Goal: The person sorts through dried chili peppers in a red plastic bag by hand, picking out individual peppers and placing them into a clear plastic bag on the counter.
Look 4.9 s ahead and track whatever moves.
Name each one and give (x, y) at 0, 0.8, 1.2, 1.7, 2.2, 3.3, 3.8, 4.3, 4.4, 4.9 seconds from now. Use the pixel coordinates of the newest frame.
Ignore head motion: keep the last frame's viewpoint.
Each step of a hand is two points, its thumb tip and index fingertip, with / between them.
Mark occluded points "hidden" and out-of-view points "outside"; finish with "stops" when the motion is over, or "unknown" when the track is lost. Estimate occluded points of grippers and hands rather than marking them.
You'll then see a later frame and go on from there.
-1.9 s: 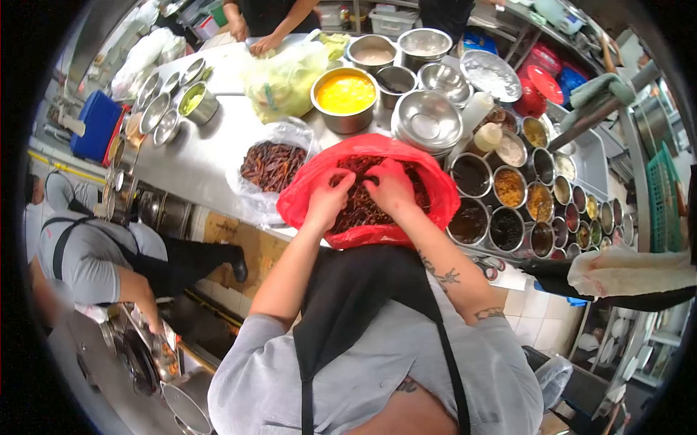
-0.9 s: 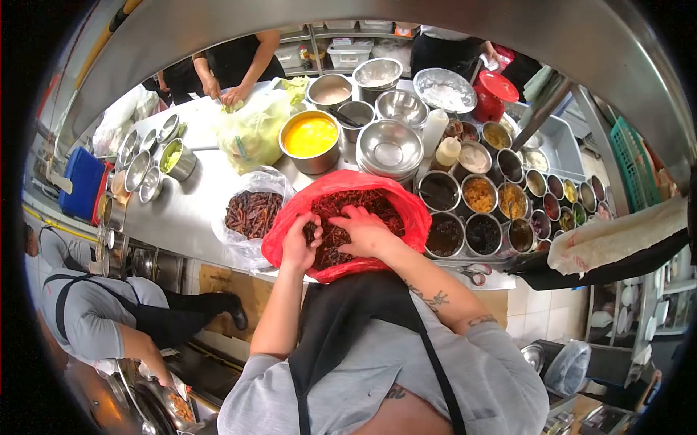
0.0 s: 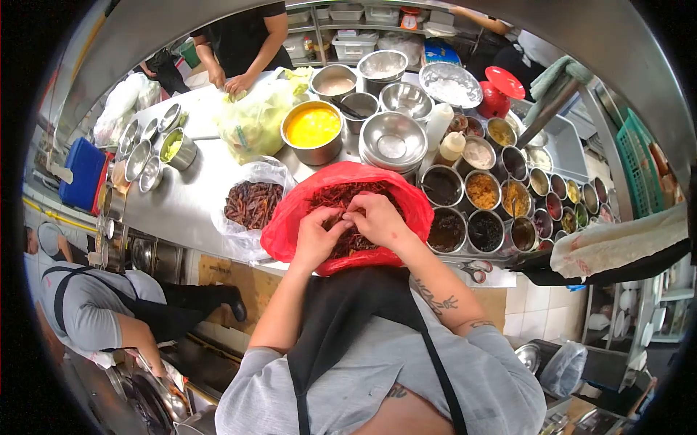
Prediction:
handful of dried chili peppers: (331, 222) (314, 228) (315, 229) (322, 220) (315, 217) (310, 231) (309, 234) (322, 211) (327, 208) (310, 206)
left hand: (349, 223)/(343, 213) (313, 208)/(316, 216) (320, 213)/(320, 218) (341, 215)/(340, 211) (328, 208)/(331, 213) (305, 212)/(309, 222) (303, 210)/(307, 212) (337, 213)/(332, 205) (340, 212)/(335, 203) (325, 199)/(319, 203)
right hand: (348, 214)/(351, 213) (358, 230)/(352, 220) (355, 215)/(356, 203) (343, 221)/(343, 210) (339, 220)/(340, 225) (356, 198)/(353, 199) (346, 206)/(342, 201) (333, 201)/(334, 203) (339, 198)/(339, 201) (357, 191)/(356, 186)

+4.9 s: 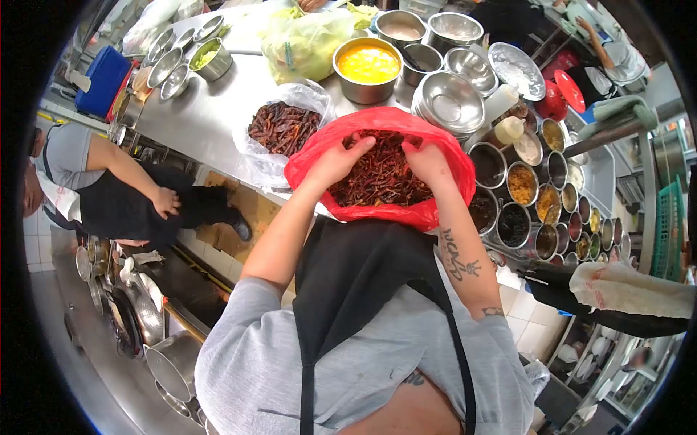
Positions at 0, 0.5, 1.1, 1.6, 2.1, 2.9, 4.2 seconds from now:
handful of dried chili peppers: (351, 142) (342, 149) (351, 165) (351, 152) (352, 167) (348, 158) (360, 174)
left hand: (370, 140)/(361, 143) (363, 145)/(361, 150) (357, 142)/(357, 145) (369, 147)/(371, 148) (354, 142)/(358, 149) (365, 153)/(365, 155) (365, 152)/(369, 158)
right hand: (403, 141)/(402, 137) (381, 158)/(384, 151) (373, 185)/(371, 178) (383, 159)/(379, 158) (373, 161)/(373, 156) (393, 162)/(391, 153) (407, 146)/(411, 142)

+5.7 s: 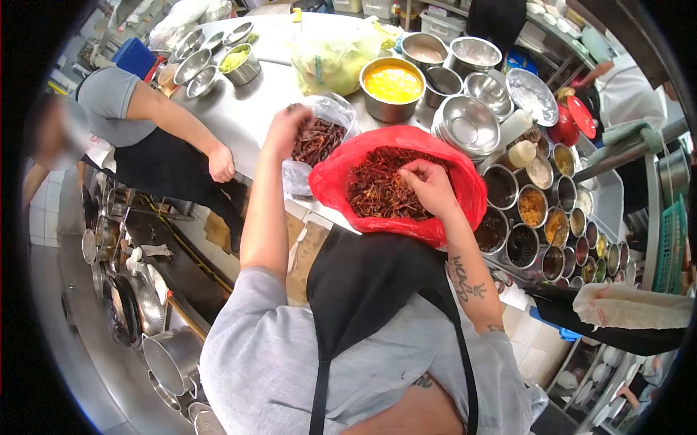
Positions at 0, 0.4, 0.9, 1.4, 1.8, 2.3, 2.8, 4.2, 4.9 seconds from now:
handful of dried chili peppers: hidden hidden hidden hidden hidden (403, 169) (399, 165) (401, 183) (392, 181)
left hand: (307, 113)/(310, 113) (339, 140)/(328, 117) (354, 122)/(349, 101) (391, 224)/(412, 186) (398, 188)/(403, 159) (418, 176)/(418, 168) (415, 163)/(416, 164) (409, 190)/(413, 182) (406, 187)/(405, 180)
right hand: (401, 173)/(400, 174) (403, 189)/(406, 177) (416, 199)/(411, 170) (424, 237)/(427, 192) (428, 198)/(437, 174) (430, 182)/(439, 148) (425, 182)/(424, 186) (420, 188)/(418, 187) (419, 191)/(420, 184)

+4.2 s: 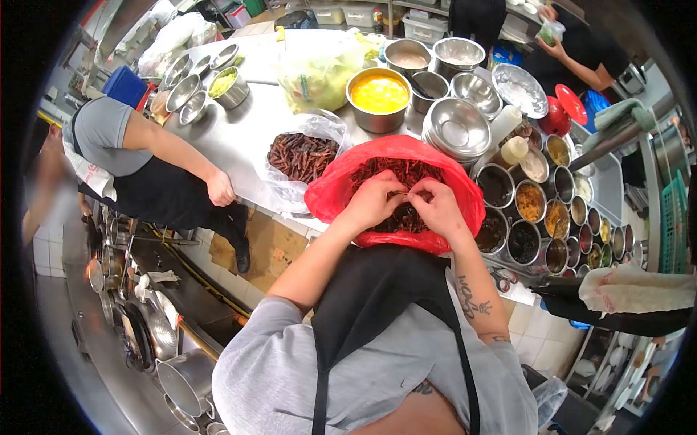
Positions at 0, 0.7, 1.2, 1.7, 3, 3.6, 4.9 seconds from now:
handful of dried chili peppers: (395, 194) (386, 192) (382, 185) (387, 185) (378, 196) (387, 195) (368, 184)
left hand: (403, 199)/(406, 192) (401, 197)/(399, 190) (399, 182)/(394, 188) (404, 186)/(403, 191) (393, 194)/(393, 197) (404, 200)/(403, 194) (388, 180)/(382, 186)
right hand: (414, 197)/(413, 195) (413, 200)/(415, 192) (406, 197)/(407, 194) (409, 198)/(409, 198) (408, 216)/(412, 206) (405, 189)/(405, 192) (402, 194)/(405, 192)

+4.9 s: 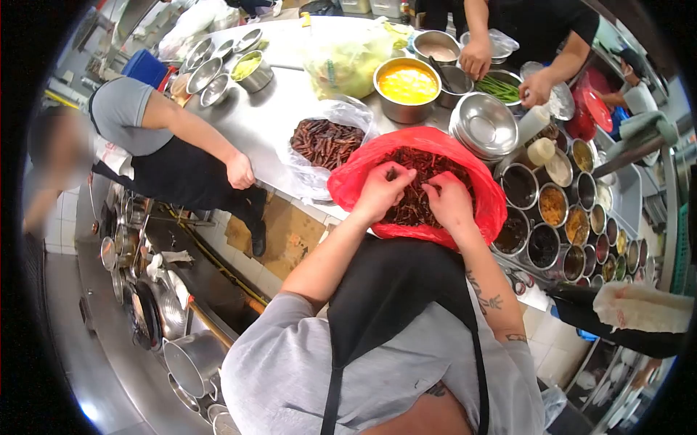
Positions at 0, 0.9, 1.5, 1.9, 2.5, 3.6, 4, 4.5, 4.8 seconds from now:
handful of dried chili peppers: (393, 175) (400, 188) (406, 188) (407, 180) (411, 182) (398, 193) (400, 191) (406, 183) (407, 183)
left hand: (414, 171)/(408, 178) (407, 168)/(407, 177) (419, 178)/(415, 188) (425, 179)/(425, 180) (422, 175)/(425, 185) (407, 175)/(409, 176) (408, 176)/(409, 178) (424, 181)/(421, 182) (424, 181)/(422, 184)
right hand: (427, 187)/(430, 185) (435, 202)/(438, 188) (448, 196)/(446, 184) (430, 189)/(434, 180) (431, 192)/(430, 191) (438, 193)/(439, 179) (444, 195)/(444, 175) (432, 191)/(432, 181) (433, 186)/(434, 180)

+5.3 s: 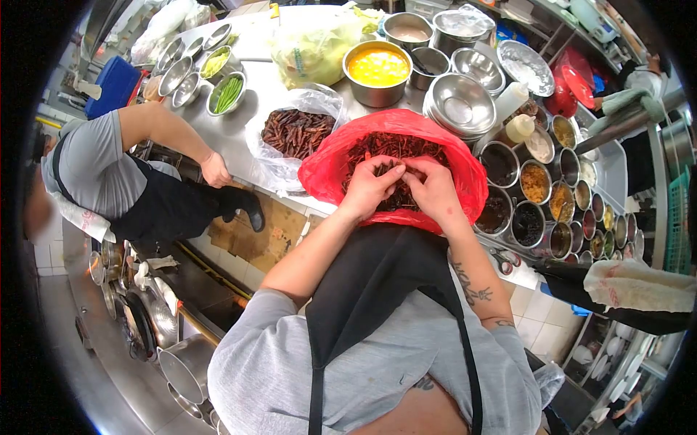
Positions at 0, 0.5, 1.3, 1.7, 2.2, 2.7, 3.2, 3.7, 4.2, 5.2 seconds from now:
handful of dried chili peppers: (383, 170) (381, 172) (383, 175) (386, 175) (369, 173) (365, 170) (369, 172) (357, 153) (384, 162) (379, 162)
left hand: (401, 167)/(403, 168) (401, 173)/(400, 172) (402, 183)/(402, 179) (404, 184)/(404, 179) (381, 163)/(395, 161) (374, 154)/(382, 157) (377, 177)/(381, 173) (367, 150)/(366, 146) (404, 169)/(401, 172) (390, 164)/(393, 155)
right hand: (406, 174)/(402, 164) (407, 170)/(407, 168) (413, 172)/(407, 168) (408, 171)/(408, 174) (431, 153)/(424, 153) (430, 173)/(430, 149) (420, 151)/(421, 151) (428, 165)/(421, 151) (413, 161)/(404, 152) (396, 173)/(392, 165)

